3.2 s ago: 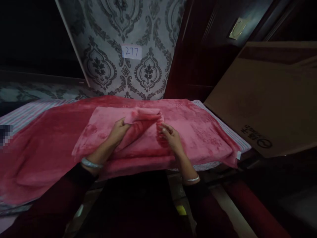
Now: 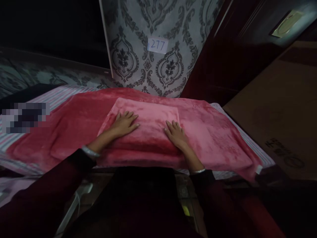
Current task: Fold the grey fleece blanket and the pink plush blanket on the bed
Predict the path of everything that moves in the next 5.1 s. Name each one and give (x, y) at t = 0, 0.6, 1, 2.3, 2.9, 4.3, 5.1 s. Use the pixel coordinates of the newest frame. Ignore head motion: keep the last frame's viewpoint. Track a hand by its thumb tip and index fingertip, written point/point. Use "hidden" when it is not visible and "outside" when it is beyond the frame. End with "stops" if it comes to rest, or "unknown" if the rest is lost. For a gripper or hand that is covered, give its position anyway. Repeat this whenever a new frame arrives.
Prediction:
left hand: (139, 125)/(139, 116) (136, 146)/(140, 133) (139, 144)/(143, 134) (172, 115)/(174, 113) (173, 109)/(172, 110) (152, 112)/(154, 106) (137, 112)/(141, 108)
right hand: (163, 128)/(165, 121) (161, 149)/(162, 136) (174, 147)/(169, 138) (159, 146)/(159, 133) (161, 144)/(160, 133) (146, 144)/(140, 133) (122, 144)/(116, 135)

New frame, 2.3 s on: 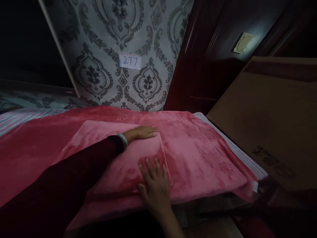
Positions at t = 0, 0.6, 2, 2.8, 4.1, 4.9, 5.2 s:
left hand: (156, 135)/(158, 131) (155, 130)/(155, 130) (131, 135)/(135, 127) (113, 138)/(119, 131) (86, 192)/(89, 176) (81, 191)/(87, 176) (107, 195)/(110, 176)
right hand: (141, 182)/(139, 164) (142, 181)/(140, 164) (121, 185)/(113, 170) (84, 195)/(75, 181) (81, 144)/(81, 137) (86, 144)/(85, 138) (102, 156)/(98, 146)

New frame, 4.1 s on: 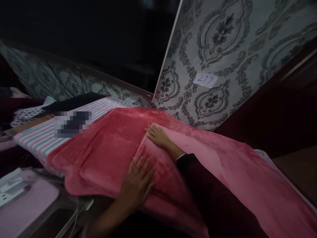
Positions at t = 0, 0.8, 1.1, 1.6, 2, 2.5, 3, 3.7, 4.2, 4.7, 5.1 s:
left hand: (153, 180)/(156, 168) (150, 177)/(156, 167) (170, 194)/(176, 178) (175, 199)/(179, 181) (171, 193)/(179, 179) (202, 221)/(208, 196) (203, 218)/(206, 196) (227, 236)/(230, 209) outside/(230, 213) (180, 185)/(183, 172) (154, 180)/(157, 162)
right hand: (146, 135)/(145, 129) (155, 138)/(151, 132) (164, 154)/(160, 143) (169, 136)/(167, 130) (173, 140)/(171, 131) (190, 152)/(186, 142) (201, 140)/(196, 138) (199, 156)/(196, 146) (202, 150)/(200, 142) (200, 173)/(196, 159) (204, 184)/(199, 169)

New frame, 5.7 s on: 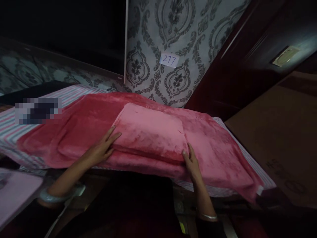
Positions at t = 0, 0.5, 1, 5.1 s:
left hand: (112, 147)/(120, 134) (145, 143)/(149, 130) (140, 142)/(141, 133) (124, 105)/(128, 103)
right hand: (183, 151)/(187, 143) (185, 150)/(187, 143) (185, 148)/(187, 140) (175, 121)/(175, 113)

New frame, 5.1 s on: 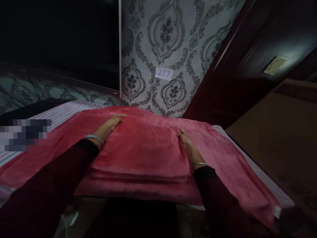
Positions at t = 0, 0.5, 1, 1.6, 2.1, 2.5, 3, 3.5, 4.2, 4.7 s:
left hand: (121, 122)/(124, 119) (123, 120)/(122, 117) (117, 140)/(115, 130) (147, 158)/(153, 149) (165, 155)/(172, 147) (168, 135)/(168, 128) (168, 131)/(167, 128) (155, 142)/(156, 133) (156, 143)/(157, 133) (135, 133)/(132, 124)
right hand: (175, 135)/(174, 126) (176, 135)/(178, 129) (181, 157)/(183, 148) (155, 175)/(150, 162) (154, 175)/(150, 162) (154, 175)/(150, 162) (155, 175)/(151, 163) (157, 150)/(158, 139) (176, 161)/(179, 152) (140, 130)/(142, 123)

